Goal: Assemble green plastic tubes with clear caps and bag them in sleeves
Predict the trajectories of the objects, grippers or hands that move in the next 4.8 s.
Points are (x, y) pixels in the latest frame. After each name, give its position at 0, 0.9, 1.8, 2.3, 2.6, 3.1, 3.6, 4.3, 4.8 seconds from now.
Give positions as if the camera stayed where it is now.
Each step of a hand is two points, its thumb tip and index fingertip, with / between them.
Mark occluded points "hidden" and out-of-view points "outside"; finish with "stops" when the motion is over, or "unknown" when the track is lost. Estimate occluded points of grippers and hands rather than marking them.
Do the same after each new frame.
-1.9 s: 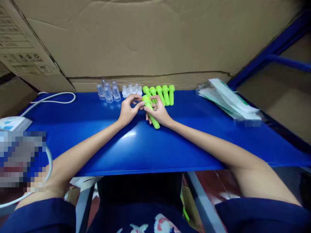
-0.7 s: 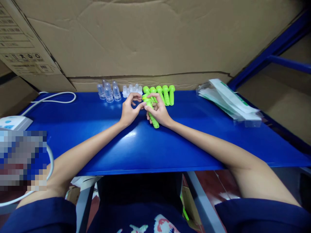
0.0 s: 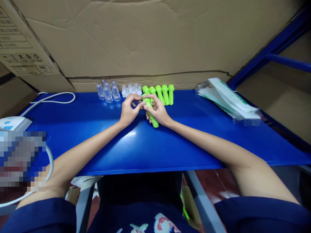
right hand: (141, 107)/(143, 98) (141, 106)/(145, 96) (142, 106)/(146, 99) (141, 105)/(149, 98) (142, 104)/(149, 99) (141, 105)/(148, 99) (142, 105)/(146, 100) (144, 102)/(146, 95) (145, 102)/(144, 98)

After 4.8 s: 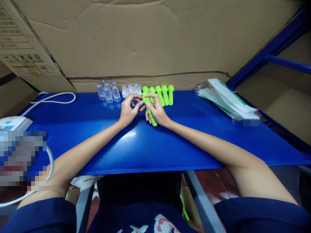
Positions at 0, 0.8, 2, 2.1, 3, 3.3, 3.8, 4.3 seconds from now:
left hand: (143, 101)/(141, 98) (143, 103)/(143, 99) (143, 102)/(144, 101) (144, 103)/(146, 102) (142, 102)/(142, 99) stops

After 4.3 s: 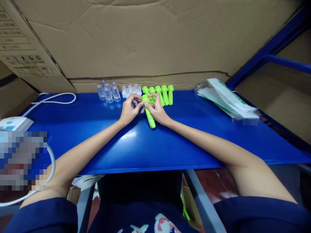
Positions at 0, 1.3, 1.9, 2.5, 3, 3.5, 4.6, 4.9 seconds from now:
small clear cap: hidden hidden hidden (128, 96) (126, 96) (125, 96) (133, 97) (133, 98)
left hand: (143, 103)/(141, 100) (130, 94)/(129, 86) (126, 100)/(127, 87) (127, 100)/(128, 89) (127, 100)/(127, 93) (129, 95)/(127, 95) (136, 97)/(132, 94) (133, 93)/(128, 94)
right hand: (142, 102)/(148, 99) (142, 102)/(144, 99) (141, 103)/(142, 99) (141, 104)/(142, 100) (140, 104)/(141, 100) (139, 106)/(143, 98) (137, 110)/(139, 103) (137, 110)/(140, 103)

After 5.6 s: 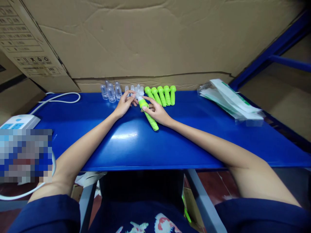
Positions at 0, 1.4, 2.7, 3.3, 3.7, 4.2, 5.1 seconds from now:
green plastic tube: (149, 115) (180, 95) (185, 101) (191, 100) (195, 99) (196, 99) (198, 100)
small clear cap: (139, 96) (182, 77) (180, 88) (187, 89) (193, 90) (192, 89) (191, 89)
left hand: (137, 93)/(135, 95) (132, 90)/(136, 96) (134, 89)/(137, 98) (134, 92)/(138, 98) (135, 95)/(138, 99) (135, 95)/(139, 99) (132, 100)/(135, 92)
right hand: (140, 109)/(140, 98) (178, 85)/(182, 79) (179, 95)/(181, 90) (169, 94)/(169, 88) (173, 92)/(173, 92) (189, 95)/(195, 88) (172, 94)/(168, 89)

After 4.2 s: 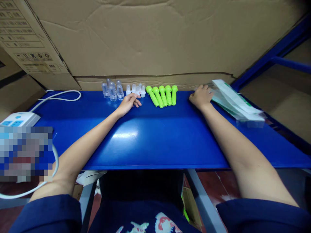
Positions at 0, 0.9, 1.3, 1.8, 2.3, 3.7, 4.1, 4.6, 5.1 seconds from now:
small clear cap: (138, 94) (138, 94) (138, 94) (138, 94) (138, 94) (138, 96) (141, 100) (139, 99) (137, 94)
left hand: (136, 94)/(140, 98) (133, 99)/(137, 91) (136, 102)/(138, 88) (139, 101)/(141, 91) (140, 103)/(142, 92) (139, 104)/(142, 95) (142, 105)/(143, 99) (143, 104)/(141, 98) (143, 95)/(139, 93)
right hand: (191, 95)/(197, 88) (174, 94)/(169, 89) (173, 93)/(171, 92) (172, 94)/(170, 91) (170, 95)/(170, 88) (170, 96)/(170, 89) (171, 97)/(172, 89) (173, 94)/(174, 85) (168, 91)/(168, 77)

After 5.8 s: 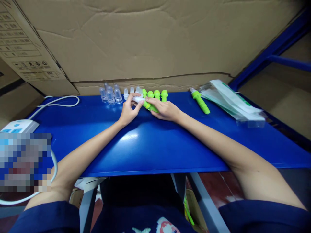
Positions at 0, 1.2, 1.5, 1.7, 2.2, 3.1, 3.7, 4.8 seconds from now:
left hand: (145, 100)/(141, 97) (148, 107)/(148, 95) (149, 110)/(147, 89) (148, 108)/(144, 87) (147, 107)/(137, 84) (153, 110)/(138, 88) (151, 108)/(135, 88) (150, 108)/(139, 90)

